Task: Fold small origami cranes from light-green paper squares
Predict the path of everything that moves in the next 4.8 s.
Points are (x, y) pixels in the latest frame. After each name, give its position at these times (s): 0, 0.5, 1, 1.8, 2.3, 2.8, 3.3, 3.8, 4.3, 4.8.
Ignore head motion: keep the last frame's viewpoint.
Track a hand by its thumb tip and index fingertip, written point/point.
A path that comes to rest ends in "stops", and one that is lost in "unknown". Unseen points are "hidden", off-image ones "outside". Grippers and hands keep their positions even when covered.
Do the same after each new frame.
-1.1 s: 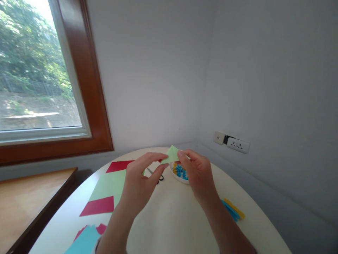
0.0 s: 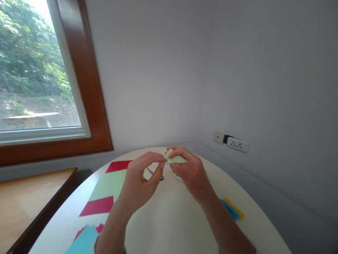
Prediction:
left hand: (162, 163)/(168, 162) (163, 162)/(164, 160) (159, 159)/(162, 160) (165, 161)/(161, 159) (163, 162)/(163, 164) (163, 162)/(160, 160) (165, 162)/(162, 160) (173, 165)/(167, 161) (172, 162)/(167, 162) (170, 163)/(166, 163)

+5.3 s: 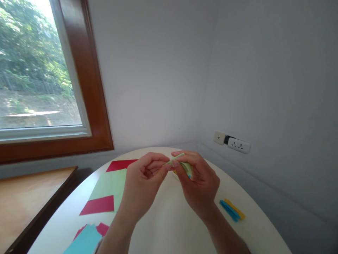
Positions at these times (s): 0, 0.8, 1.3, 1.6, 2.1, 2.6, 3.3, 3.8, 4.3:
light-green origami paper: (177, 159) (176, 160) (170, 159) (166, 157) (164, 156) (164, 156) (161, 158) (158, 159) (161, 162)
left hand: (172, 163)/(169, 163) (170, 164)/(172, 159) (170, 161)/(169, 157) (161, 160)/(159, 152) (162, 160)/(162, 154) (158, 160)/(165, 159) (160, 161)/(162, 161) (159, 159)/(158, 164) (161, 158)/(157, 164)
right hand: (174, 162)/(174, 162) (175, 160)/(175, 160) (171, 161)/(169, 162) (172, 160)/(171, 158) (170, 162)/(167, 161) (174, 160)/(168, 160) (169, 163)/(163, 161) (167, 161)/(166, 162) (168, 162)/(167, 164)

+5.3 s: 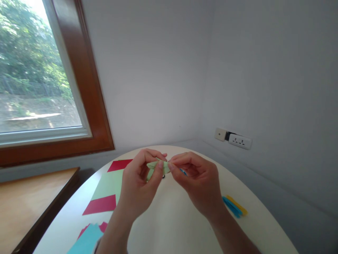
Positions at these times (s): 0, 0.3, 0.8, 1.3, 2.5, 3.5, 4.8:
light-green origami paper: (160, 168) (159, 168) (158, 167) (157, 167) (158, 163) (168, 156) (170, 153)
left hand: (162, 160)/(159, 169) (162, 162)/(159, 167) (163, 160)/(159, 156) (162, 160)/(158, 156) (159, 158)/(156, 153) (160, 158)/(159, 155) (165, 159)/(162, 156)
right hand: (168, 166)/(170, 169) (168, 166)/(170, 169) (168, 166)/(170, 168) (168, 164)/(170, 168) (167, 161)/(171, 151) (172, 157)/(179, 143) (172, 158)/(169, 160)

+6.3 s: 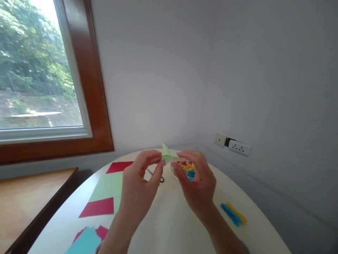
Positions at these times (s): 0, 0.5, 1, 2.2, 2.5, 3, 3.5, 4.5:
light-green origami paper: (168, 155) (169, 155) (166, 156) (168, 158) (168, 160) (170, 163) (171, 159) (170, 163)
left hand: (163, 162)/(163, 156) (161, 160)/(159, 160) (162, 159)/(166, 161) (160, 160)/(159, 167) (165, 165)/(165, 160) (166, 168)/(167, 166) (161, 161)/(163, 165) (162, 162)/(164, 164)
right hand: (176, 161)/(176, 157) (174, 160)/(174, 164) (172, 160)/(171, 163) (174, 158)/(175, 166) (175, 158)/(175, 165) (174, 159)/(174, 166) (167, 168)/(170, 153) (169, 161)/(172, 165)

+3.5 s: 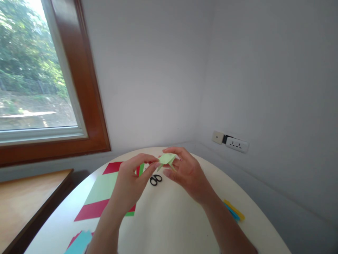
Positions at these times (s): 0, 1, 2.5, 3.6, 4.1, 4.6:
light-green origami paper: (167, 159) (167, 163) (175, 166) (176, 170) stops
left hand: (157, 162)/(159, 165) (158, 163)/(160, 165) (162, 165)/(161, 165) (164, 165)/(163, 166) (164, 165)/(163, 166) (161, 163)/(161, 164)
right hand: (163, 169)/(166, 153) (165, 162)/(168, 165) (168, 161)/(169, 165) (169, 164)/(173, 171) (167, 164)/(173, 173) (170, 163)/(174, 171)

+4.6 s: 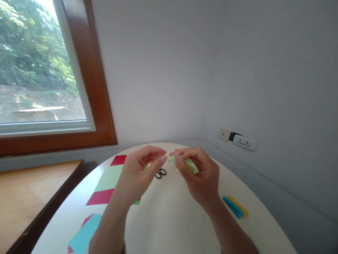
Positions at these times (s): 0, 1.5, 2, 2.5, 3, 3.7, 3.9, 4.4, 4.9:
light-green origami paper: (184, 163) (186, 166) (187, 166) (187, 166) (187, 165) (182, 156) (179, 152) stops
left hand: (168, 155)/(167, 156) (171, 159)/(171, 163) (169, 159)/(170, 166) (171, 160)/(172, 165) (174, 159)/(174, 166) (170, 155)/(171, 163) (169, 154)/(172, 160) (170, 157)/(174, 158) (173, 159)/(176, 161)
right hand: (177, 156)/(181, 163) (179, 157)/(183, 165) (179, 158)/(183, 166) (179, 158)/(183, 165) (180, 158)/(183, 165) (179, 155)/(178, 157) stops

